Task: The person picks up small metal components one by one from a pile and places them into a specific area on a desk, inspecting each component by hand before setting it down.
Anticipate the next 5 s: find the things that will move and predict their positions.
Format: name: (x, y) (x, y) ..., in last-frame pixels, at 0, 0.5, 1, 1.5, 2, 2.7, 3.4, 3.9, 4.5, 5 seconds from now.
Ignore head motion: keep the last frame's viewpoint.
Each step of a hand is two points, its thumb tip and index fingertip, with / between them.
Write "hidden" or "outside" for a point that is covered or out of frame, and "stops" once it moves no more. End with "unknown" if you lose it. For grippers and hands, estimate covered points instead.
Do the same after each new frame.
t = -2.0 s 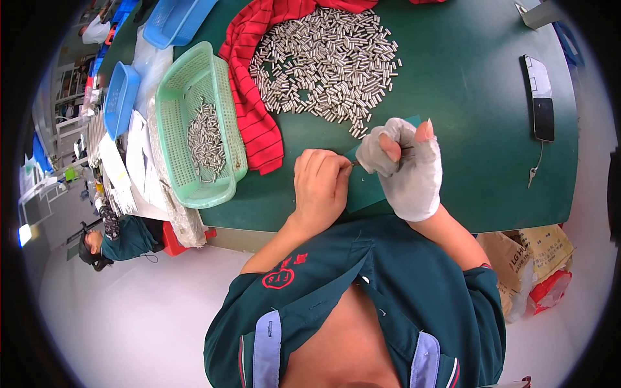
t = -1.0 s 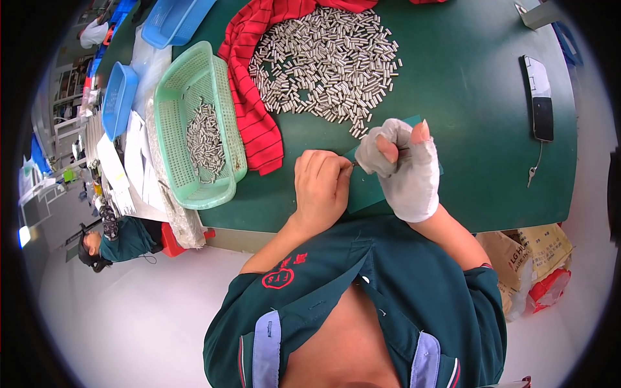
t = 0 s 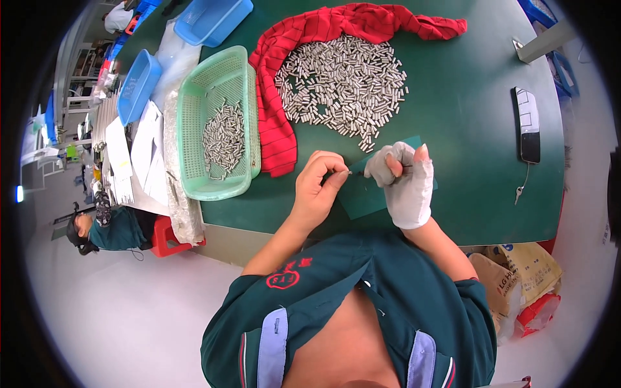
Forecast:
thin dark metal hand tool: (361, 174) (388, 182) (392, 180) (397, 177) (398, 177) (397, 178) (386, 172) (384, 165) stops
small silver metal pin: hidden hidden hidden hidden (350, 149) (344, 166) (353, 174) stops
left hand: (346, 172)/(342, 171) (334, 170)/(332, 169) (217, 155)/(214, 151) (350, 147)/(350, 142) (344, 152)/(343, 149) (341, 168)/(336, 165) (347, 174)/(343, 170) unknown
right hand: (428, 142)/(399, 173) (417, 175)/(370, 180) (421, 169)/(371, 175) (432, 159)/(382, 173) (429, 159)/(381, 175) (426, 157)/(379, 174) (437, 152)/(399, 181) (443, 139)/(407, 173) (437, 135)/(402, 170) (432, 134)/(399, 170)

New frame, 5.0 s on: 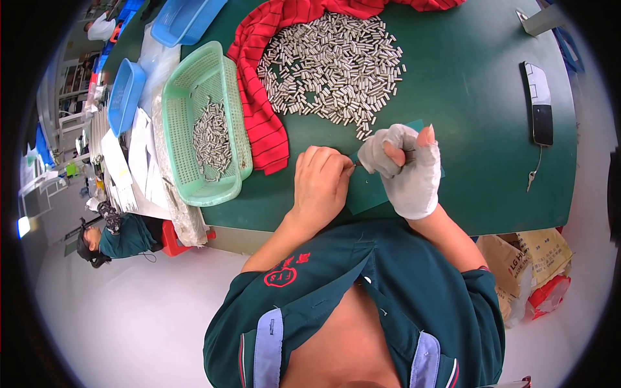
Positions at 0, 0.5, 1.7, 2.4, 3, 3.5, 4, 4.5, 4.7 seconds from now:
thin dark metal hand tool: (382, 159) hidden (372, 173) (354, 172) (368, 173) (370, 171) (368, 173) (372, 166) (373, 166)
small silver metal pin: (354, 165) (354, 165) (340, 173) hidden hidden hidden hidden hidden hidden
small silver metal pin: hidden hidden hidden hidden hidden (357, 140) (347, 162) stops
left hand: (348, 168)/(346, 165) (348, 168)/(347, 165) (335, 175)/(326, 173) (310, 140)/(305, 136) (354, 137)/(352, 136) (349, 144)/(346, 140) (344, 163)/(341, 160) (352, 165)/(349, 161) (355, 167)/(351, 159)
right hand: (435, 121)/(400, 162) (415, 123)/(394, 166) (345, 175)/(346, 172) (407, 153)/(390, 164) (423, 152)/(403, 166) (416, 155)/(397, 169) (403, 156)/(389, 172) (412, 145)/(391, 160) (413, 142)/(392, 157)

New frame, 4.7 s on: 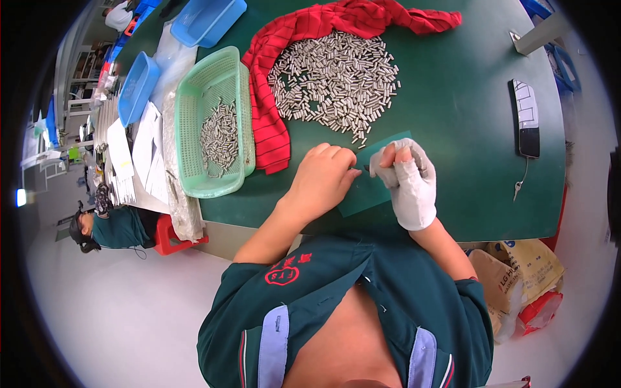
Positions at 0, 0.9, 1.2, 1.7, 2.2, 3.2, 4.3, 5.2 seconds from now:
thin dark metal hand tool: (367, 167) (359, 165) (358, 164) (361, 162) (363, 161) hidden (369, 183) (348, 170)
small silver metal pin: (347, 168) (352, 172) (352, 172) (351, 172) (351, 172) (351, 173) (331, 174) hidden
right hand: (403, 146)/(384, 161) (429, 126)/(390, 164) (424, 127)/(387, 164) (424, 131)/(387, 163) (426, 125)/(392, 162) (407, 134)/(381, 170) (339, 180)/(340, 179) (373, 159)/(364, 169)

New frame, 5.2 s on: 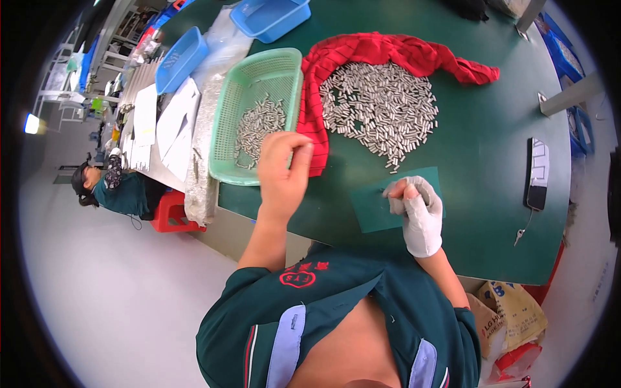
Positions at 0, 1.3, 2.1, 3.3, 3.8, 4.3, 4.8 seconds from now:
thin dark metal hand tool: (381, 190) (399, 193) (397, 190) (394, 182) (393, 183) (389, 183) hidden
left hand: (305, 145)/(304, 141) (373, 182)/(369, 178) (366, 187)/(364, 184) unknown
right hand: (407, 186)/(394, 193) (430, 191)/(411, 202) (427, 180)/(407, 194) (454, 163)/(422, 188) (445, 161)/(416, 186) (438, 162)/(413, 193) (401, 177)/(394, 185)

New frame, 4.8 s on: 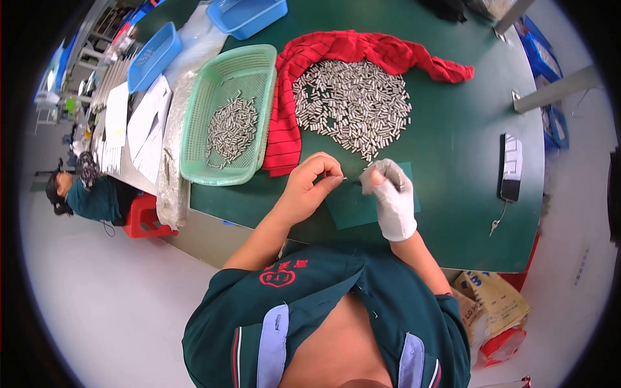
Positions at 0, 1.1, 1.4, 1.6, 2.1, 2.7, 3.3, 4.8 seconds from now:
thin dark metal hand tool: hidden (355, 186) (358, 186) (359, 182) (373, 186) (374, 183) (372, 184) (369, 178)
small silver metal pin: hidden hidden hidden hidden hidden (358, 169) (349, 181) (348, 186)
left hand: (339, 180)/(335, 176) (289, 154)/(282, 155) (248, 145)/(243, 142) (315, 159)/(313, 155) (361, 163)/(360, 159) (353, 170)/(351, 167) (344, 182)/(343, 178) (340, 188)/(342, 184)
right hand: (375, 171)/(368, 180) (364, 185)/(363, 186) (378, 176)/(372, 180) (397, 163)/(382, 171) (411, 170)/(396, 177) (407, 170)/(390, 176) (397, 174)/(381, 180) (433, 158)/(393, 178)

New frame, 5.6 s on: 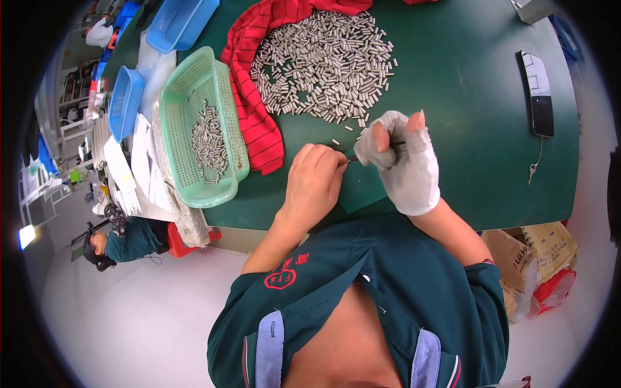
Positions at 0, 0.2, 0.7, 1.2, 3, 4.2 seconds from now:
small silver metal pin: (336, 142) (336, 142) (336, 142) (336, 142) (336, 142) (348, 164)
left hand: (340, 165)/(340, 161) (341, 166)/(340, 161) (343, 164)/(341, 161) (343, 164)/(341, 162) (214, 163)/(208, 162) (342, 170)/(341, 165)
right hand: (423, 107)/(384, 147) (418, 105)/(383, 149) (414, 107)/(384, 152) (397, 114)/(380, 158) (351, 158)/(348, 157) (430, 108)/(405, 152)

